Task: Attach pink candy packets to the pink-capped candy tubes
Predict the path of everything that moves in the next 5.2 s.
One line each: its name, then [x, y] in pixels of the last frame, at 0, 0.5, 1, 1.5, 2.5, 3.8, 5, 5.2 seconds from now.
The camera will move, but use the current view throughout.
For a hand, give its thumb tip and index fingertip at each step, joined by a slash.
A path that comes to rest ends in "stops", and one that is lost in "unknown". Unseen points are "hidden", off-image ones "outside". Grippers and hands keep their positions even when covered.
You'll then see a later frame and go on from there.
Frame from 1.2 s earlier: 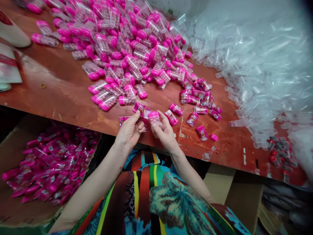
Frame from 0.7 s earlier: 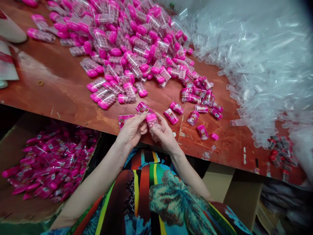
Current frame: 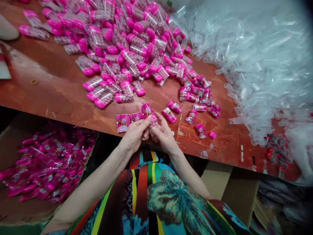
pink-capped candy tube: [153, 121] [152, 121] [169, 122] [191, 127] stops
pink printed candy packet: [147, 111] [150, 117] [169, 121] [191, 127] stops
pink-capped candy tube: [138, 88] [138, 88] [138, 88] [138, 88] [138, 88] [160, 115] [158, 123] [157, 124]
pink printed candy packet: [136, 118] [136, 118] [136, 118] [134, 120] [137, 109] [141, 118] [147, 115] [145, 114]
left hand: [154, 119]/[151, 129] [156, 121]/[151, 132] [159, 129]/[162, 133] [135, 126]/[136, 130] [141, 108]/[140, 116] [146, 118]/[143, 123] [146, 112]/[145, 116] [145, 110]/[143, 115]
right hand: [151, 127]/[153, 113] [150, 130]/[153, 114] [171, 130]/[173, 119] [139, 124]/[138, 116] [144, 112]/[139, 106] [147, 115]/[153, 113] [157, 121]/[157, 114] [156, 123]/[157, 115]

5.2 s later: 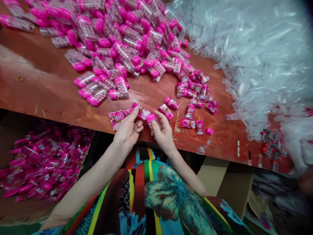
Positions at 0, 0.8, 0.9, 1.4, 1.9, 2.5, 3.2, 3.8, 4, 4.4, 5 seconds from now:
pink-capped candy tube: [153, 121] [151, 121] [151, 122] [148, 124] [148, 122] [152, 119] [210, 118] stops
pink printed candy packet: [140, 112] [141, 109] [139, 107] [140, 111] [144, 115] [151, 118] [210, 118] stops
pink-capped candy tube: [121, 87] [121, 87] [121, 87] [121, 87] [121, 87] [121, 87] [121, 87] [121, 87] [121, 87] [121, 87] [131, 90]
pink printed candy packet: [128, 114] [128, 114] [128, 114] [128, 114] [128, 114] [128, 114] [128, 117] [125, 113] [124, 108] [111, 102] [101, 95]
left hand: [141, 107]/[139, 112] [152, 114]/[148, 122] [150, 112]/[147, 122] [149, 114]/[146, 123] [152, 118]/[149, 129] [160, 125]/[156, 135] [130, 122]/[132, 126] [133, 115]/[131, 125] [134, 111]/[131, 123] [121, 104]/[119, 116] [109, 100]/[105, 107]
right hand: [152, 121]/[153, 113] [151, 122]/[155, 115] [152, 123]/[152, 115] [149, 120]/[148, 114] [150, 119]/[149, 112] [156, 125]/[153, 118] [142, 121]/[141, 110] [135, 117]/[133, 107] [137, 112]/[136, 104] [124, 104]/[118, 102] [126, 95]/[129, 85]

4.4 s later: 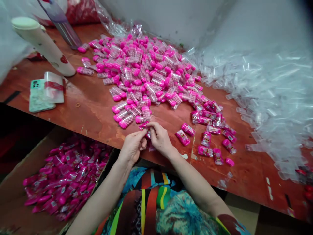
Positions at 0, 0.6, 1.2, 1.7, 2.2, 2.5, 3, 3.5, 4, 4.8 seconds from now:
pink-capped candy tube: [146, 114] [155, 116] [170, 137] [178, 140] [172, 144] [170, 146] [170, 147] [169, 146] [167, 146] [170, 148]
pink printed candy packet: [147, 130] [139, 124] [160, 129] [166, 132] [169, 133] [168, 135] [171, 135] [169, 138] [167, 139] [165, 140]
left hand: [149, 129]/[145, 138] [140, 125]/[135, 130] [158, 129]/[155, 134] [163, 130]/[160, 136] [167, 133]/[165, 142] [170, 137]/[166, 144] [171, 139]/[169, 149] [168, 138]/[166, 147] [169, 142]/[166, 151] [164, 138]/[162, 143]
right hand: [150, 129]/[146, 126] [151, 120]/[153, 112] [168, 137]/[169, 132] [177, 142]/[178, 135] [171, 146]/[174, 138] [172, 147]/[171, 138] [171, 147]/[171, 136] [168, 147]/[170, 137] [168, 149]/[167, 139] [175, 149]/[169, 139]

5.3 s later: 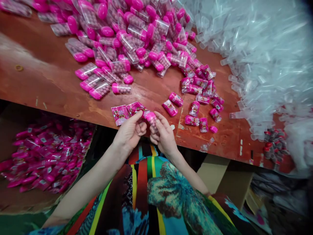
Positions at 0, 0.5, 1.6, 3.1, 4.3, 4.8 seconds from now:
pink-capped candy tube: [152, 120] [151, 121] [153, 119] [198, 108] stops
pink printed candy packet: [140, 109] [141, 108] [148, 112] [198, 108] stops
pink-capped candy tube: [122, 88] [122, 88] [122, 88] [134, 88] [166, 112] [167, 116]
pink printed candy packet: [132, 110] [132, 110] [132, 110] [132, 111] [151, 118] [149, 116]
left hand: [143, 112]/[144, 116] [147, 111]/[147, 122] [157, 115]/[154, 131] [136, 118]/[139, 115] [156, 114]/[148, 123] [148, 112]/[142, 120]
right hand: [155, 120]/[153, 113] [153, 120]/[155, 113] [155, 121]/[154, 110] [136, 95]/[136, 91] [153, 113]/[160, 112] [172, 111]/[158, 112]

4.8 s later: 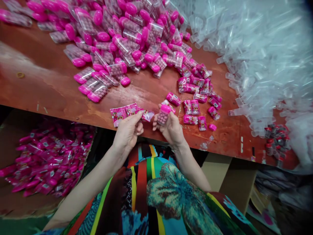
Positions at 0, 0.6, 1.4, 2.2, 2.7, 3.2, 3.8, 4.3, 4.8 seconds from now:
pink-capped candy tube: [163, 115] [157, 123] [155, 125] [160, 124] [157, 125] [156, 124] [151, 123] [155, 119] [160, 119]
pink printed candy packet: [145, 116] [144, 112] [143, 112] [145, 113] [146, 111] [147, 111] [144, 114] [145, 105] [152, 107]
left hand: [145, 112]/[139, 120] [146, 112]/[143, 120] [150, 115]/[148, 128] [148, 114]/[144, 123] [152, 115]/[150, 125] [153, 117]/[150, 128] [145, 106]/[140, 118] [154, 108]/[150, 121] [159, 108]/[157, 123]
right hand: [169, 110]/[155, 112] [152, 127]/[156, 114] [149, 131]/[154, 113] [152, 129]/[159, 114] [149, 131]/[157, 113] [148, 130]/[155, 113] [147, 130]/[149, 115] [154, 124]/[155, 110] [160, 122]/[157, 110]

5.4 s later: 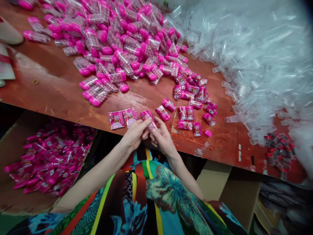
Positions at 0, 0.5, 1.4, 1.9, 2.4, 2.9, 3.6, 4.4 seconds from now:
pink-capped candy tube: [150, 122] [153, 124] [148, 124] [175, 121] [172, 121] [172, 121] hidden hidden
pink printed candy packet: [147, 117] [153, 123] [148, 124] [175, 121] [172, 121] [172, 121] hidden hidden
pink printed candy packet: [130, 117] [130, 117] [130, 117] [130, 117] [128, 116] [127, 113] [127, 99] [127, 98]
left hand: [155, 119]/[151, 131] [158, 128]/[156, 135] [149, 120]/[147, 115] [148, 126]/[149, 119] [129, 132]/[132, 127] [129, 114]/[127, 124] [131, 103]/[128, 111] [131, 99]/[125, 107]
right hand: [153, 128]/[153, 117] [153, 133]/[155, 118] [155, 131]/[153, 122] [175, 125]/[175, 119] [130, 119]/[128, 114] [133, 116]/[134, 108] [140, 92]/[135, 91] [152, 92]/[151, 94]

